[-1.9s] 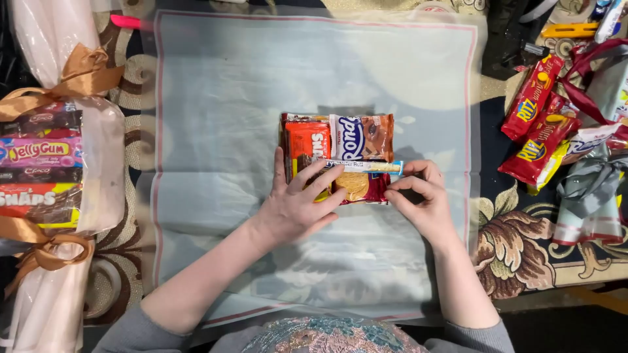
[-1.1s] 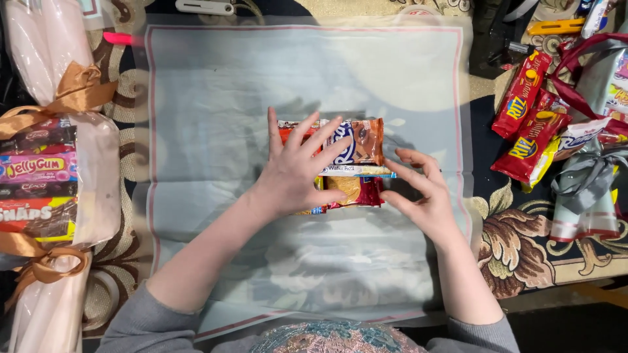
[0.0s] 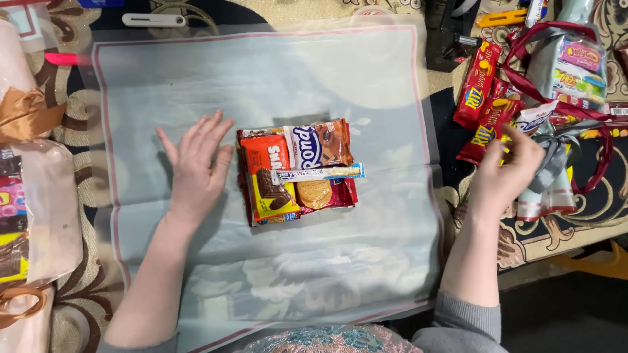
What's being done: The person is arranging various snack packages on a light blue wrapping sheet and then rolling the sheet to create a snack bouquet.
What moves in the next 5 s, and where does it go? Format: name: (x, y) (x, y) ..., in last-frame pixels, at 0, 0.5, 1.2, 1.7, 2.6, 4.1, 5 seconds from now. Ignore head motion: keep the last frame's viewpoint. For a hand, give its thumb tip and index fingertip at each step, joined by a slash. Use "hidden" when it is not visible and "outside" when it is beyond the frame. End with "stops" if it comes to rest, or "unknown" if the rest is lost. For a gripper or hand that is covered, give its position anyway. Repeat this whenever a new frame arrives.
yellow Ahh snack packet: (512, 149) (523, 150) (310, 192) (318, 193) (318, 194) stops
left hand: (231, 147)/(232, 122) (234, 159)/(227, 132) (307, 212)/(303, 192) (303, 208)/(301, 195) (301, 207)/(294, 191) (303, 215)/(288, 192) (219, 157)/(221, 171)
right hand: (502, 142)/(506, 125) (524, 161)/(535, 148) (324, 196)/(317, 181) (340, 197)/(346, 178) (338, 200)/(340, 180) (339, 203)/(342, 176) (485, 67)/(486, 52)

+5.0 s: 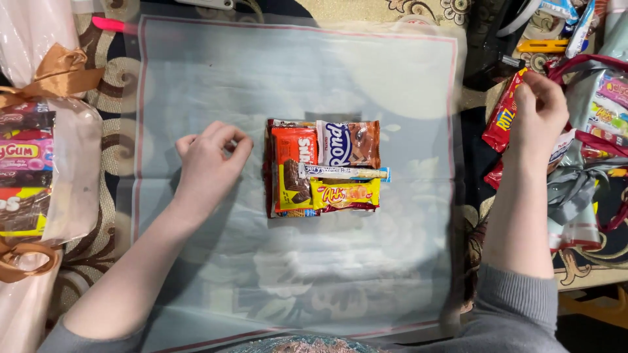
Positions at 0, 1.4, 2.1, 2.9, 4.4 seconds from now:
strip of clear tape: hidden (483, 119) (480, 119) (361, 195) (344, 219)
left hand: (249, 140)/(248, 155) (510, 77)/(498, 82) (493, 81)/(494, 84) (348, 156)/(352, 159) (334, 196)/(332, 199)
right hand: (524, 88)/(526, 74) (478, 141)/(480, 148) (472, 142)/(474, 150) (368, 231)/(376, 236) (346, 233)/(357, 222)

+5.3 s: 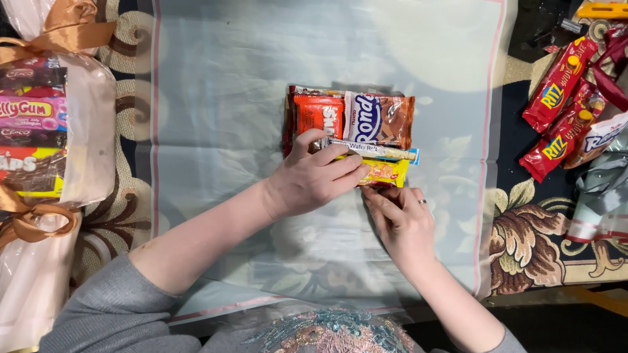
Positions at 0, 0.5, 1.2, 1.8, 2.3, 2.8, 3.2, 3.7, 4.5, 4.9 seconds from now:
left hand: (359, 167)/(360, 169) (337, 183)/(337, 167) (279, 192)/(259, 142) (258, 315)/(252, 315) (235, 287)/(251, 261) (145, 249)/(141, 233) (145, 217)/(143, 224) (219, 217)/(209, 205) (281, 240)/(259, 190) (274, 240)/(252, 191)
right hand: (374, 197)/(369, 193) (393, 200)/(395, 183) (401, 187)/(426, 145) (351, 338)/(338, 305) (494, 292)/(479, 275) (507, 215)/(507, 214) (483, 203)/(486, 220) (479, 202)/(484, 217) (348, 272)/(337, 217) (424, 227)/(431, 185)

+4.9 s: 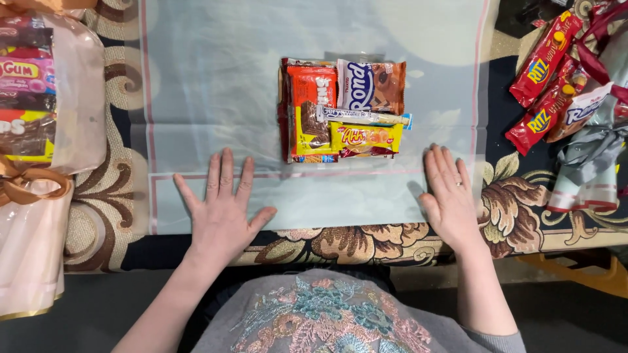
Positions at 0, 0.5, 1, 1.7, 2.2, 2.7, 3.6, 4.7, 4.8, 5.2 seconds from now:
light blue wrapping sheet: (316, 118) (314, 120) (311, 117) (312, 112) (313, 108) (312, 105) (314, 102) stops
left hand: (274, 207)/(252, 158) (219, 233)/(212, 213) (182, 196)/(181, 199) (212, 205)/(213, 192) (189, 170)/(211, 172) (218, 176)/(206, 181) (265, 174)/(270, 163) (284, 162)/(294, 159) (293, 165)/(302, 156) (297, 163)/(304, 142)
right hand: (420, 192)/(426, 154) (424, 232)/(431, 195) (444, 198)/(444, 196) (419, 197)/(420, 174) (433, 176)/(437, 170) (431, 178)/(432, 175) (396, 168)/(397, 158) (389, 166)/(392, 157) (390, 163)/(393, 156) (392, 160)/(397, 142)

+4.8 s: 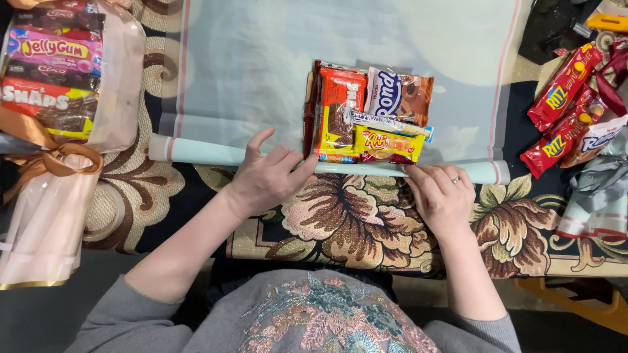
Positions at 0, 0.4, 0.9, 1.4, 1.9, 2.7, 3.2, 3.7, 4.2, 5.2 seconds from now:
light blue wrapping sheet: (341, 107) (339, 105) (340, 105) (340, 103) (340, 104) (343, 81) (345, 81) (348, 78) stops
left hand: (312, 167)/(321, 159) (316, 165)/(325, 146) (317, 160)/(323, 147) (306, 170)/(302, 146) (350, 171)/(365, 151) (373, 152)/(378, 146) (385, 154)/(388, 146) (396, 157)/(398, 149) (393, 154)/(396, 147) (394, 157)/(404, 144)
right hand: (405, 174)/(408, 168) (407, 171)/(413, 154) (389, 171)/(396, 144) (389, 163)/(389, 139) (388, 161)/(391, 138) (405, 162)/(413, 160) (391, 159)/(402, 134) (416, 166)/(422, 162) (414, 162)/(429, 144) (420, 149)/(422, 147)

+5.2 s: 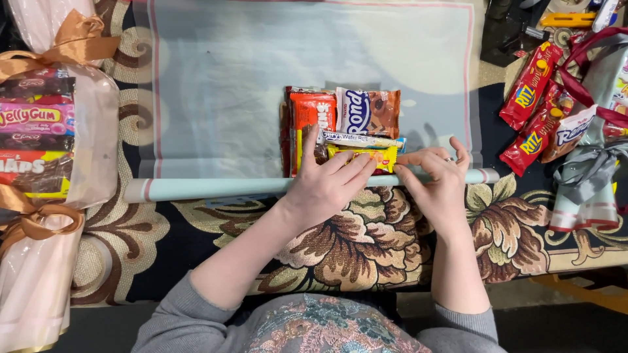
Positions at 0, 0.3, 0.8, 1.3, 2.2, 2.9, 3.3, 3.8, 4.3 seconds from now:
strip of clear tape: hidden hidden hidden hidden (527, 49) (521, 52) (510, 78) (384, 172) (378, 168)
left hand: (368, 177)/(376, 163) (367, 177)/(375, 163) (367, 178)/(376, 163) (360, 168)/(376, 162) (360, 170)/(376, 163) (360, 167)/(375, 163) (362, 168)/(376, 161) stops
right hand: (396, 164)/(398, 162) (398, 161)/(401, 167) (406, 159)/(403, 164) (545, 27)/(544, 24) (521, 60)/(521, 64) (512, 57)/(517, 60) (523, 71)/(523, 72) (390, 179)/(389, 183) (379, 173)/(378, 178)

